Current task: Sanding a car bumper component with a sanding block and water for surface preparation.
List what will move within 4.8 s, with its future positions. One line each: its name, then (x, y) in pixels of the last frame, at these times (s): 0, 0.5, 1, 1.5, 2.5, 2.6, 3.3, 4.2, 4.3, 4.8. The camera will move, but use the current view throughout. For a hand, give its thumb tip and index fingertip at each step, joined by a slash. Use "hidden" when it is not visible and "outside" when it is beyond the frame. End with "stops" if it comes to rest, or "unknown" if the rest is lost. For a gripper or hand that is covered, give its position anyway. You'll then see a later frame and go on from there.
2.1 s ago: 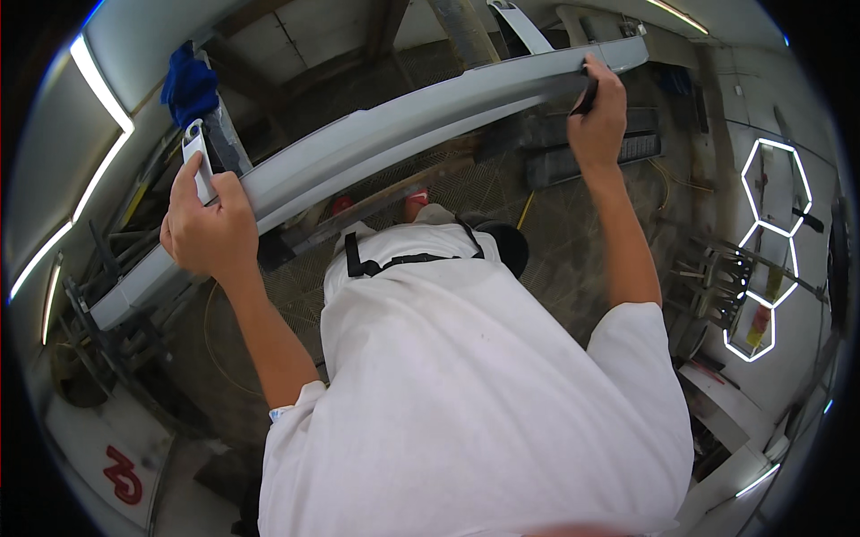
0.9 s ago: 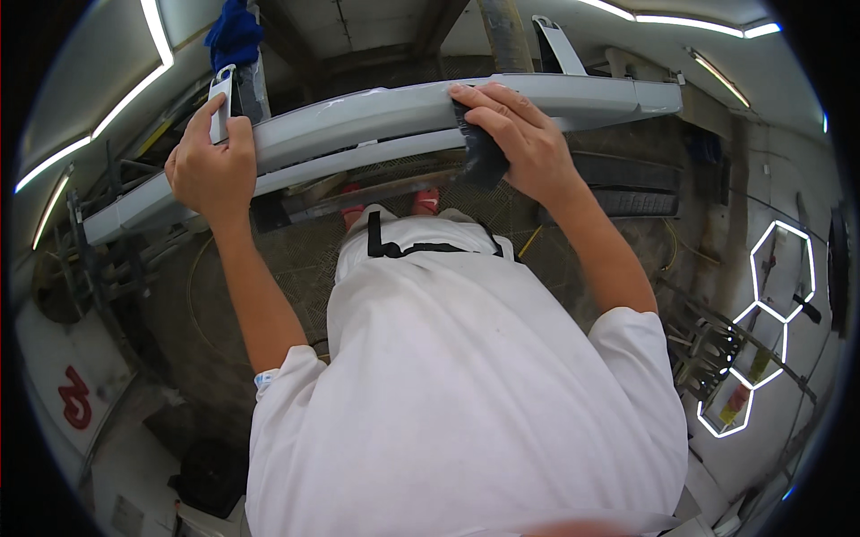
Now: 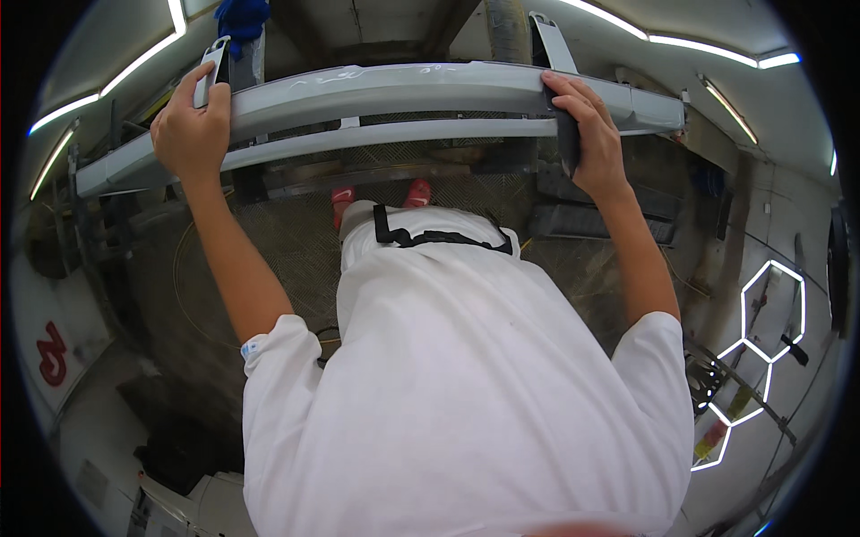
dark sandpaper sheet: (566, 134) (464, 128) (630, 139) (465, 130) (373, 124) (402, 117) (324, 154) (471, 149) (395, 146) (346, 152)
silver car bumper part: (390, 89) (389, 82) (420, 75) (373, 89) (313, 98) (310, 97) (368, 100) (311, 109) (318, 106) (305, 102)
left hand: (214, 89)/(207, 66) (210, 83)/(203, 64) (209, 87)/(202, 68) (216, 81)/(208, 60) (254, 74)/(246, 68) (253, 75)/(246, 69) (245, 82)/(234, 65) (182, 91)/(189, 117) (182, 88)/(190, 114) (177, 85)/(190, 113)
right hand: (533, 122)/(540, 93) (488, 116)/(474, 91) (600, 123)/(604, 102) (484, 120)/(477, 96) (383, 112)/(361, 94) (399, 107)/(378, 90) (327, 142)/(311, 113) (455, 138)/(458, 113) (383, 144)/(380, 118) (339, 141)/(330, 114)

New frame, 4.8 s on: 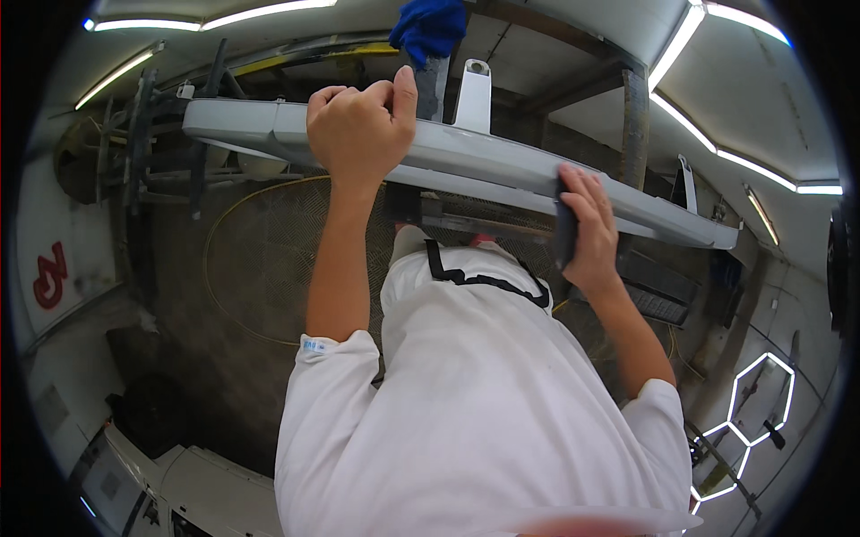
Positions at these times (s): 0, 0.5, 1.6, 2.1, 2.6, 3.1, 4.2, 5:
dark sandpaper sheet: (564, 228) (516, 214) (482, 221) (627, 242) (676, 257) (684, 255) (701, 261) (709, 269)
silver car bumper part: (544, 172) (554, 176) (541, 179) (549, 183) (554, 191) (542, 193) (562, 195) (570, 199)
left hand: (411, 73)/(393, 106) (385, 78)/(409, 74) (337, 92)/(367, 86) (315, 88)/(346, 87) (315, 85)/(340, 87) (292, 95)/(322, 93) (332, 106)/(358, 101) (316, 98)/(341, 95)
right hand: (554, 214)/(565, 194) (506, 204)/(518, 177) (491, 207)/(496, 190) (629, 231)/(641, 221) (669, 241)/(683, 236) (681, 249)/(696, 238) (691, 274)/(708, 247) (706, 253)/(714, 250)

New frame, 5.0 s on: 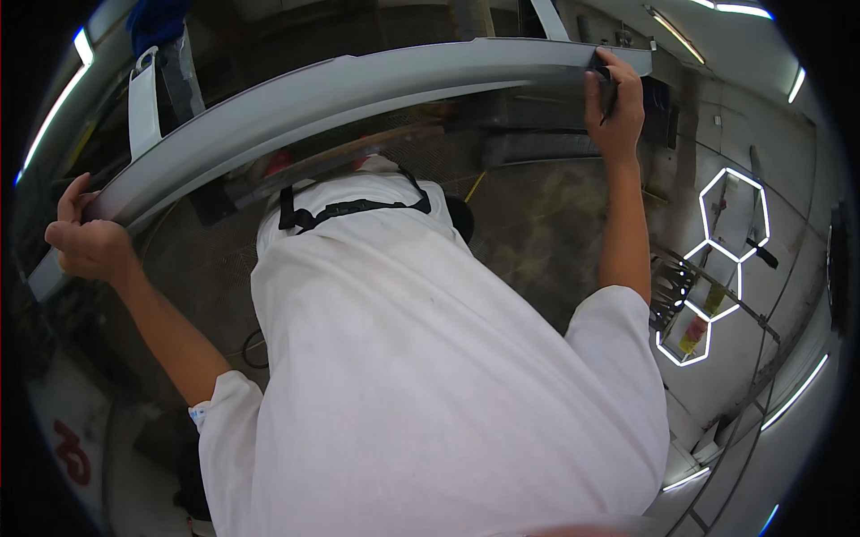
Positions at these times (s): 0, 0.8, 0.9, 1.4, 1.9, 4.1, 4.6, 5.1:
dark sandpaper sheet: (606, 91) (566, 68) (486, 73) (437, 86) (528, 75) (526, 72) (594, 70) (537, 77)
silver car bumper part: (363, 83) (313, 65) (310, 61) (288, 62) (294, 55) hidden (306, 42) (286, 56)
left hand: (51, 230)/(85, 176) (49, 224)/(70, 183) (48, 226)/(69, 181) (43, 217)/(61, 175) (38, 217)/(59, 175) unknown
right hand: (594, 71)/(605, 65) (540, 58)/(552, 52) (484, 63)/(489, 49) (441, 71)/(436, 53) (502, 63)/(516, 52) (517, 60)/(527, 57) (574, 56)/(584, 52) (521, 52)/(531, 47)

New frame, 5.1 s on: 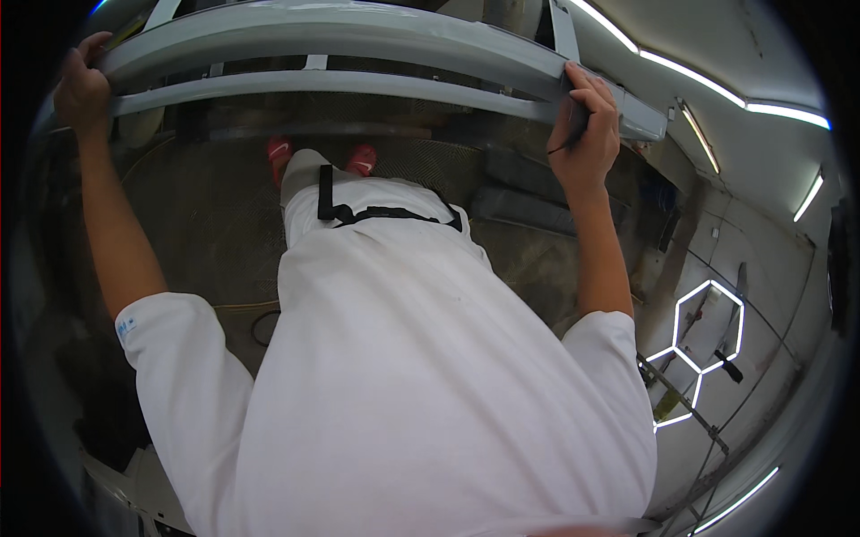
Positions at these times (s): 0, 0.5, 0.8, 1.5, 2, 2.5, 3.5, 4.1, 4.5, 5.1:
dark sandpaper sheet: (572, 121) (483, 89) (365, 76) (248, 79) (198, 104) (214, 91) (135, 102) (154, 78) (136, 78) (122, 92)
silver car bumper part: (349, 30) (358, 40) (360, 31) (298, 21) (295, 21) (313, 15) (227, 22) (131, 65) (142, 56) (130, 60)
right hand: (565, 94)/(577, 92) (465, 74)/(482, 63) (364, 57)/(370, 48) (269, 60)/(255, 41) (227, 63)/(222, 52) (240, 66)/(231, 52) (158, 75)/(144, 70) (165, 62)/(137, 55) (144, 73)/(115, 59) (131, 81)/(108, 73)

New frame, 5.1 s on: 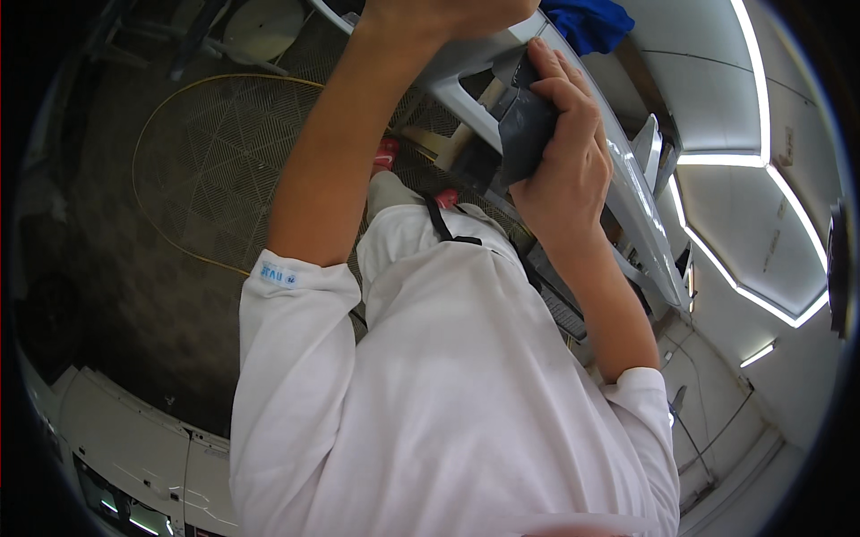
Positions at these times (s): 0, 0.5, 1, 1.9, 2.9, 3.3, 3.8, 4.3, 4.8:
dark sandpaper sheet: (525, 124) (530, 118) (523, 112) (602, 214) (494, 141) (492, 122) (525, 139) (605, 234) (565, 202)
silver car bumper part: (632, 195) (635, 204) (642, 211) (661, 232) (649, 217) (650, 218) (659, 234) (665, 244) (658, 240)
right hand: (526, 115)/(551, 95) (521, 107)/(548, 80) (531, 100)/(554, 66) (578, 184)/(610, 179) (515, 119)/(527, 102) (514, 110)/(527, 88) (512, 120)/(550, 86) (586, 204)/(616, 209) (563, 178)/(586, 174)

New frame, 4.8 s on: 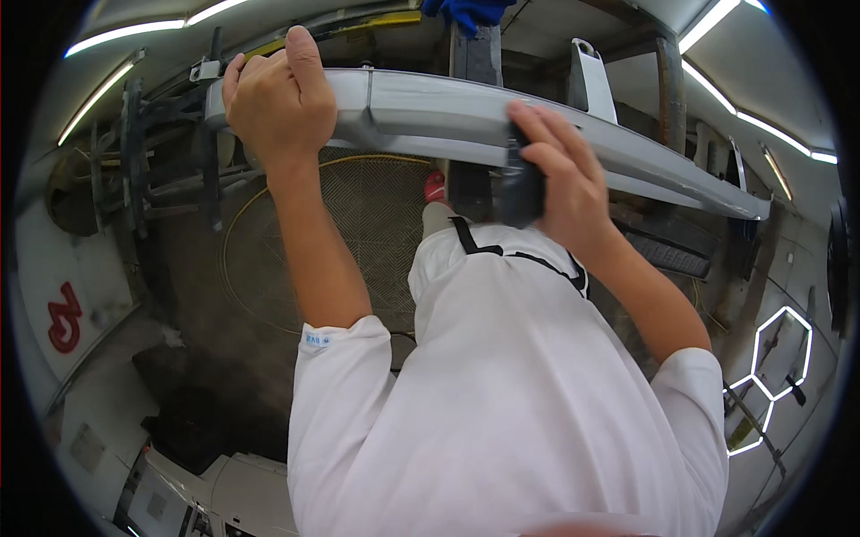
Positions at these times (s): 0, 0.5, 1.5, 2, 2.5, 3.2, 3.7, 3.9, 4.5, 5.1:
dark sandpaper sheet: (521, 181) (347, 154) (502, 181) (695, 254) (584, 288) (559, 287) (543, 287) (543, 272) (492, 111) (414, 94)
silver car bumper part: (645, 158) (628, 149) (629, 156) (622, 157) (542, 88) hidden outside (552, 65) (643, 189) (630, 158)
left hand: (306, 30)/(319, 69) (307, 31)/(318, 68) (285, 44)/(296, 76) (276, 53)/(288, 80) (259, 33)/(256, 58) outside (197, 35)/(199, 30) (268, 39)/(267, 47) (384, 93)/(380, 60) (250, 57)/(263, 56)
right hand: (512, 160)/(522, 147) (381, 130)/(379, 110) (518, 166)/(530, 153) (699, 251)/(700, 243) (593, 289)/(589, 281) (506, 280)/(505, 283) (550, 281)/(541, 275) (551, 270)/(541, 264) (478, 97)/(456, 75) (394, 84)/(404, 49)

